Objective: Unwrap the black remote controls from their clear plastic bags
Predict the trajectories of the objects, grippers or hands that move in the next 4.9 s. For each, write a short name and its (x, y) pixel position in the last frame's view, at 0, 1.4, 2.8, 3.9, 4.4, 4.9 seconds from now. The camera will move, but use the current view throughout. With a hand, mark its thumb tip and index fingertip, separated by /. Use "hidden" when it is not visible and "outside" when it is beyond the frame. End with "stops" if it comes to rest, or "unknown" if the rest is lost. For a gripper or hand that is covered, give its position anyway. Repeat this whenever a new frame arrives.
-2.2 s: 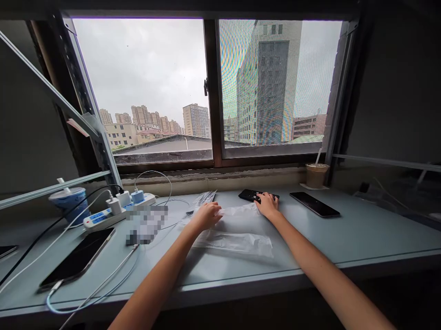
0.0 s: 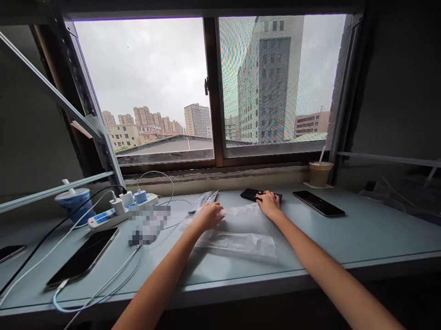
clear plastic bag: (239, 214) (239, 213) (237, 206) (241, 223) (242, 237) (241, 244)
left hand: (222, 215)/(222, 219) (223, 215)/(221, 219) (222, 210)/(221, 206) (233, 212)/(222, 219) (235, 223)/(229, 226) (234, 228)/(226, 229)
right hand: (259, 200)/(255, 198) (258, 201)/(254, 197) (248, 185)/(239, 193) (255, 178)/(242, 185) (234, 215)/(228, 215) (241, 233)/(225, 217)

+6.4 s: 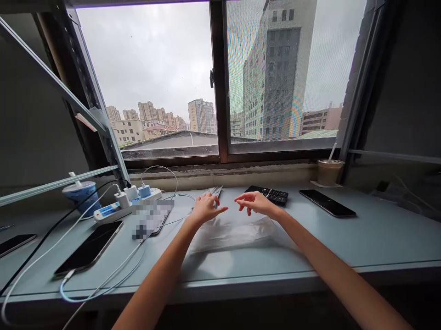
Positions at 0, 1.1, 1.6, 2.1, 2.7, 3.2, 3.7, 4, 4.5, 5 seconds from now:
black remote control: hidden (233, 208) (237, 198) (245, 190) (241, 185) (234, 192) (229, 193) (224, 194) (221, 194) (217, 195)
clear plastic bag: hidden (233, 209) (238, 198) (249, 185) (247, 183) (240, 187) (234, 188) (230, 191) (228, 191) (226, 191)
left hand: (229, 210)/(220, 209) (239, 202)/(235, 201) (234, 194)/(229, 190) (222, 186)/(219, 184) (226, 188)/(223, 187) (234, 206)/(228, 187) (225, 203)/(224, 192) (220, 204)/(220, 194) (214, 202)/(216, 193) (212, 203)/(216, 197)
right hand: (237, 202)/(234, 203) (239, 217)/(231, 196) (234, 207)/(231, 197) (252, 177)/(256, 176) (255, 181)/(256, 175) (246, 186)/(243, 175) (253, 180)/(254, 173) (254, 183)/(251, 181) (254, 184)/(247, 188) (254, 186)/(250, 189)

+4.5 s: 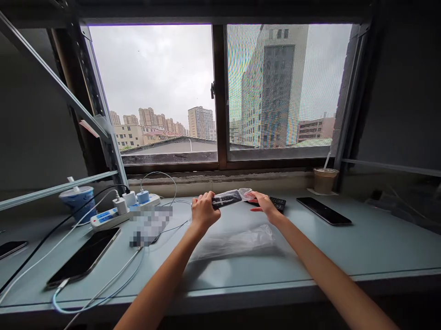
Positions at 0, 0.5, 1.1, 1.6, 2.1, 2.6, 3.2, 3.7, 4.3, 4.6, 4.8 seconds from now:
right hand: (252, 192)/(245, 195) (253, 193)/(248, 197) (246, 196)/(239, 196) (243, 198)/(241, 202) (241, 200)/(237, 202) (240, 200)/(236, 205) (241, 200)/(236, 202) (242, 197)/(239, 202) stops

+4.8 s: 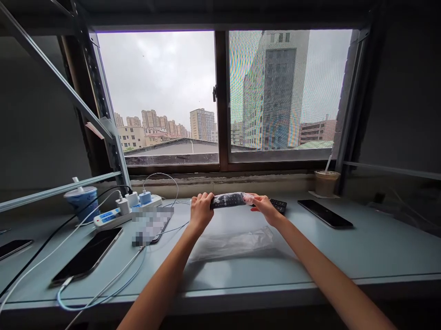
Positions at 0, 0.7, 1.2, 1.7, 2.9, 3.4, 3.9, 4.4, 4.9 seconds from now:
black remote control: (224, 201) (231, 197) (233, 196) (235, 199) (253, 200) (251, 206) (245, 209) (253, 209) (256, 209)
clear plastic bag: (227, 199) (226, 197) (225, 197) (224, 200) (207, 178) (227, 204) (223, 189) (218, 183) (219, 184)
left hand: (207, 208)/(214, 203) (201, 204)/(208, 202) (206, 202)/(211, 204) (204, 203)/(211, 201) (206, 196)/(208, 203) (206, 209)/(214, 206) (215, 202)/(210, 202) (209, 198)/(209, 202) (210, 200)/(209, 200)
right hand: (245, 197)/(244, 204) (252, 192)/(250, 195) (254, 189)/(252, 190) (250, 191)/(249, 196) (260, 195)/(262, 192) (248, 214)/(251, 205) (246, 215)/(243, 208) (253, 211)/(253, 213) (257, 212)/(256, 212)

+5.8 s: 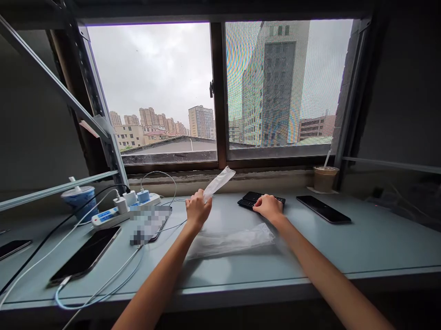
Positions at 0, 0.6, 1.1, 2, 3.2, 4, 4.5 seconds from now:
clear plastic bag: (218, 182) (219, 184) (220, 185) (234, 206) (240, 238) (230, 241) (230, 241)
left hand: (208, 198)/(207, 198) (208, 199)/(207, 199) (209, 200)/(208, 199) (220, 208)/(220, 205) (220, 241)/(225, 235) (188, 231)/(188, 225) (206, 214)/(207, 211)
right hand: (257, 208)/(255, 208) (257, 208)/(255, 208) (256, 208)/(255, 208) (253, 199)/(253, 201) (243, 214)/(245, 220) (251, 185)/(248, 193) (251, 187)/(250, 194)

